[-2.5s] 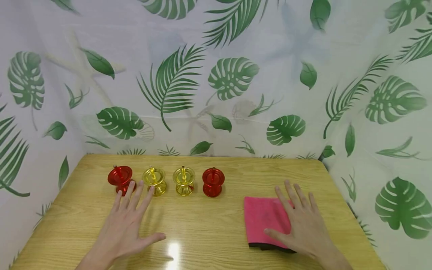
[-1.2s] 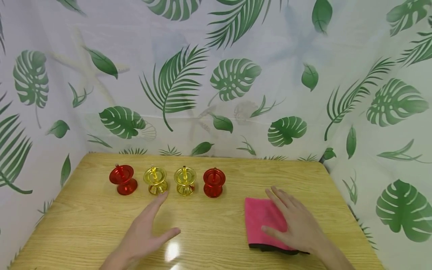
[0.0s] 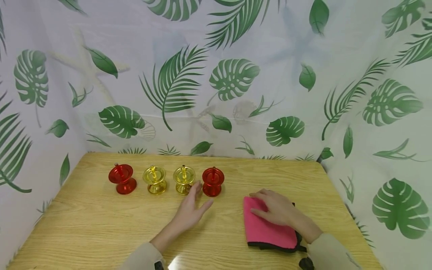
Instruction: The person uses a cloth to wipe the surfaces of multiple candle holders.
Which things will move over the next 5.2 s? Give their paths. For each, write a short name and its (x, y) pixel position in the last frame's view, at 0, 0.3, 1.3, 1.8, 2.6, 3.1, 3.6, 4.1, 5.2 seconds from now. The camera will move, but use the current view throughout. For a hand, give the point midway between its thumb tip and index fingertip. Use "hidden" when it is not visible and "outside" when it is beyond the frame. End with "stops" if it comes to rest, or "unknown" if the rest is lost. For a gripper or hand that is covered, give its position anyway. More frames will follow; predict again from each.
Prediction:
red metal candle holder: (213, 182) (213, 182) (213, 180) (217, 184) (216, 193) (217, 197) (218, 203) (215, 207) (215, 209)
pink cloth with black trim: (267, 226) (267, 226) (273, 226) (274, 224) (260, 204) (254, 205) (249, 219) (233, 202) (241, 225)
left hand: (214, 185) (217, 181) (221, 174) (226, 178) (226, 187) (228, 193) (230, 198) (228, 200) (229, 205)
right hand: (254, 197) (254, 197) (260, 198) (265, 193) (264, 181) (250, 182) (237, 190) (231, 201) (231, 207)

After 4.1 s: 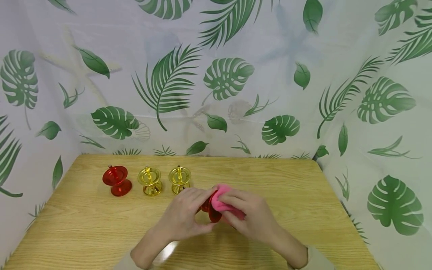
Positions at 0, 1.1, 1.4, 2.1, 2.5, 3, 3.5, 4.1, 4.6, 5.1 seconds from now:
pink cloth with black trim: (227, 202) (236, 226) (237, 228) (238, 230) (225, 201) (239, 233) (241, 232) (243, 224) (236, 227) (232, 241)
right hand: (226, 201) (227, 208) (234, 207) (227, 202) (225, 212) (229, 204) (231, 204) (244, 196) (230, 206) (226, 205)

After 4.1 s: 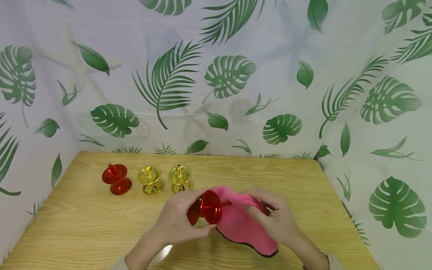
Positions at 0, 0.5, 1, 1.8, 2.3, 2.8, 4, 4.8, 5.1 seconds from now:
pink cloth with black trim: (244, 224) (237, 228) (233, 242) (239, 233) (233, 241) (232, 243) (236, 239) (235, 228) (234, 230)
left hand: (220, 202) (223, 199) (224, 201) (223, 202) (224, 201) (222, 203) (225, 205) (220, 190) (223, 191)
right hand: (245, 197) (231, 207) (226, 205) (242, 203) (226, 207) (225, 208) (234, 212) (246, 206) (239, 205)

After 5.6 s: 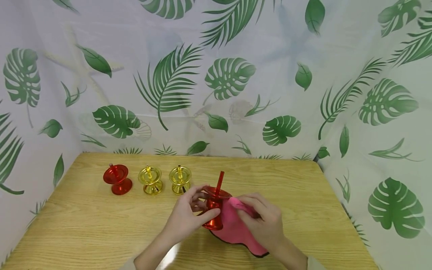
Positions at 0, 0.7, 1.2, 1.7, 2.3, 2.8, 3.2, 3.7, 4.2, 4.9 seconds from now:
red metal candle holder: (215, 205) (214, 205) (215, 205) (215, 206) (216, 203) (217, 207) (216, 207) (217, 206) (216, 208) (223, 215)
pink cloth with black trim: (236, 227) (236, 227) (235, 228) (235, 227) (237, 229) (241, 230) (241, 229) (244, 228) (245, 227) (245, 220)
left hand: (222, 192) (222, 192) (222, 192) (223, 193) (223, 191) (227, 195) (226, 195) (226, 197) (227, 199) (231, 206)
right hand: (241, 198) (233, 196) (237, 196) (235, 199) (241, 200) (247, 200) (247, 200) (248, 197) (249, 194) (238, 188)

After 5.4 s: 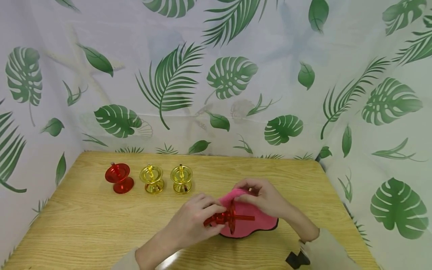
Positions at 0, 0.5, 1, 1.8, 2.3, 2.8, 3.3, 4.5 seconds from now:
red metal candle holder: (225, 218) (219, 215) (219, 216) (218, 216) (214, 215) (219, 217) (215, 202) (220, 199)
pink cloth with black trim: (248, 215) (230, 202) (230, 199) (226, 198) (229, 197) (242, 225) (243, 215) (239, 225)
left hand: (231, 212) (228, 208) (228, 209) (227, 210) (226, 209) (226, 210) (222, 198) (226, 187)
right hand: (239, 190) (236, 200) (234, 205) (234, 204) (232, 215) (235, 196) (249, 183) (247, 189)

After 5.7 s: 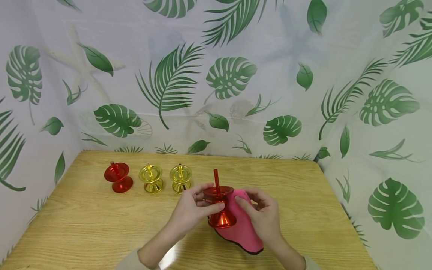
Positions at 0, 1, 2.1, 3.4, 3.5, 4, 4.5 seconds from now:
right hand: (242, 190) (240, 196) (244, 192) (246, 192) (246, 192) (244, 195) (236, 204)

